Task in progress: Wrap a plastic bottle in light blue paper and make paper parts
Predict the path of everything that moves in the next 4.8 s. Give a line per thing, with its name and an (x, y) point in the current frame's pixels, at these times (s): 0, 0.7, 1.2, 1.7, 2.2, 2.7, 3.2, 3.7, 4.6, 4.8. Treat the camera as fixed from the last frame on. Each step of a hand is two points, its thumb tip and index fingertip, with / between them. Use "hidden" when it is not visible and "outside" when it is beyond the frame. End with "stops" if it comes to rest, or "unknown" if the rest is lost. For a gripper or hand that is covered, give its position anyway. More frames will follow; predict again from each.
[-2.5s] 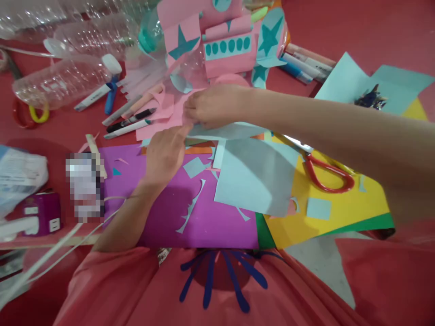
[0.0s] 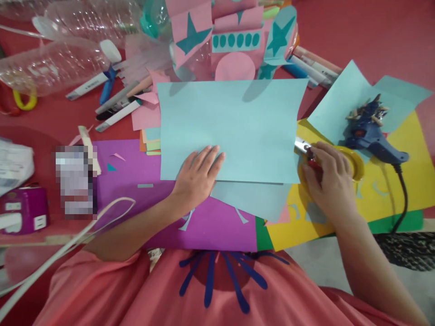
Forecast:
large light blue paper sheet: (230, 131) (223, 138) (222, 127) (225, 137) (225, 136) (226, 133) (226, 134) (225, 134) (222, 137) (222, 137)
large scissors with red and yellow handles: (319, 158) (330, 153) stops
left hand: (210, 172)/(223, 155) (207, 178)/(217, 166) (217, 169)/(232, 149) (224, 180)/(237, 163) (212, 170)/(220, 148) (212, 161)/(218, 140) (214, 159)/(217, 139) (213, 159)/(217, 139) (216, 167)/(215, 144) (217, 167)/(214, 143)
right hand: (303, 168)/(307, 148) (248, 184)/(241, 179) (251, 143)/(245, 146) (259, 157)/(264, 166) (250, 150)/(245, 155) (248, 136)/(247, 142) (246, 135)/(248, 140) (279, 120)/(275, 115) (231, 171)/(221, 155) (230, 171)/(220, 156)

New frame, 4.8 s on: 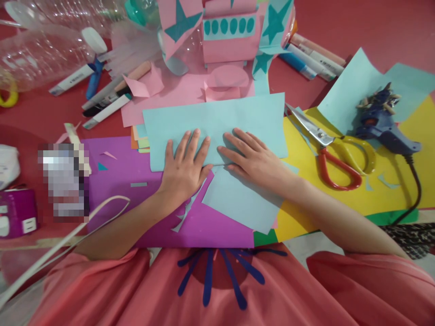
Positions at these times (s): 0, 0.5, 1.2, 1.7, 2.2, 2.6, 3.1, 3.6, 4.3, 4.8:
left hand: (212, 164)/(209, 139) (215, 167)/(208, 139) (208, 162)/(210, 139) (209, 163)/(211, 139) (210, 163)/(209, 138) (209, 163)/(210, 138) (209, 162)/(209, 138) (208, 162)/(208, 139) (208, 166)/(225, 156) (208, 197)/(208, 170)
right hand: (225, 167)/(215, 152) (225, 168)/(215, 152) (224, 172)/(214, 152) (225, 172)/(213, 159) (224, 174)/(211, 166) (224, 174)/(211, 167) (222, 181)/(210, 168) (250, 174)/(241, 166) (268, 175)/(260, 166) (245, 184)/(236, 175)

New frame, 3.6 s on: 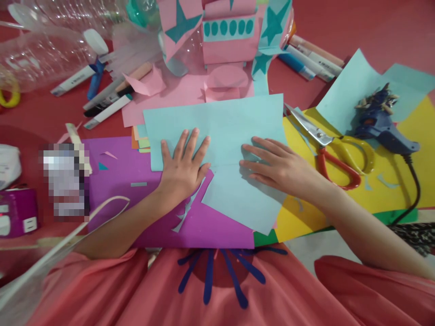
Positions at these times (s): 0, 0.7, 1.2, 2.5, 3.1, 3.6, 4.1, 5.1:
large light blue paper sheet: (216, 132) (216, 133) (216, 134) (217, 134) (216, 134) (217, 133) (221, 131) (214, 86)
left hand: (208, 162)/(208, 139) (208, 165)/(225, 156) (208, 197)/(208, 169) (182, 196)/(171, 172) (215, 188)/(217, 167) (185, 193)/(182, 172) (186, 191)/(187, 173) (192, 118)/(195, 108)
right hand: (250, 173)/(241, 166) (268, 175)/(259, 166) (245, 183)/(236, 175) (279, 175)/(278, 162) (234, 177)/(224, 167) (285, 162)/(277, 153) (272, 145)/(276, 149) (280, 96)/(236, 126)

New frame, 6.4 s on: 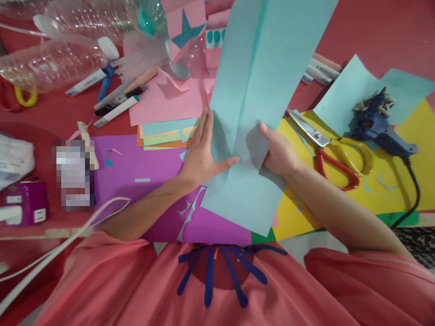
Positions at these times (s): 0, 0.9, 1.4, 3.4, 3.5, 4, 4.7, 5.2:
large light blue paper sheet: (258, 86) hidden hidden (177, 74) (174, 74) (176, 79) stops
large scissors with red and yellow handles: (325, 148) (325, 148) (323, 148) (288, 189) (282, 189) (275, 188) stops

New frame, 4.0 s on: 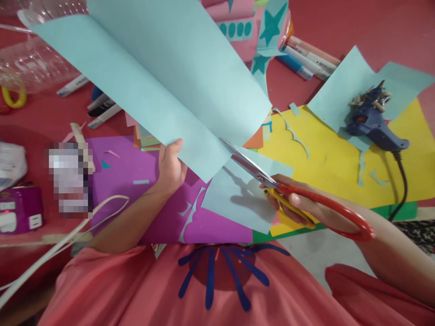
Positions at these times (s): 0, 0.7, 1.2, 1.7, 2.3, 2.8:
large light blue paper sheet: (173, 77) (174, 76) (174, 76) (171, 77) (172, 77) (183, 85)
left hand: (181, 141)/(175, 141) (183, 140)/(174, 139) (182, 141)/(176, 132) (181, 141)/(175, 130) (180, 141)/(175, 131) (189, 147)/(184, 146)
right hand: (286, 199)/(270, 202) (283, 200)/(273, 206) (282, 200)/(275, 206) (278, 202)/(269, 202) (280, 206)/(267, 202) (286, 208)/(269, 207)

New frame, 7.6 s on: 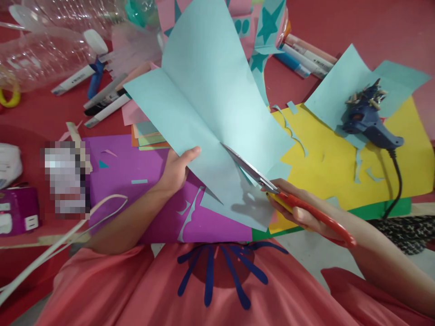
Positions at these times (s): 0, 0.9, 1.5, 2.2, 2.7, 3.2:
large light blue paper sheet: (211, 113) (202, 111) (199, 109) (209, 115) (209, 116) (222, 125)
large scissors with red and yellow handles: (277, 192) (269, 190) (264, 189) (261, 188) (259, 188) (269, 189)
left hand: (200, 147)/(196, 137) (205, 157)/(199, 146) (205, 156)/(200, 149) (210, 163)/(204, 150) (210, 162)/(204, 152) (195, 146)/(195, 134)

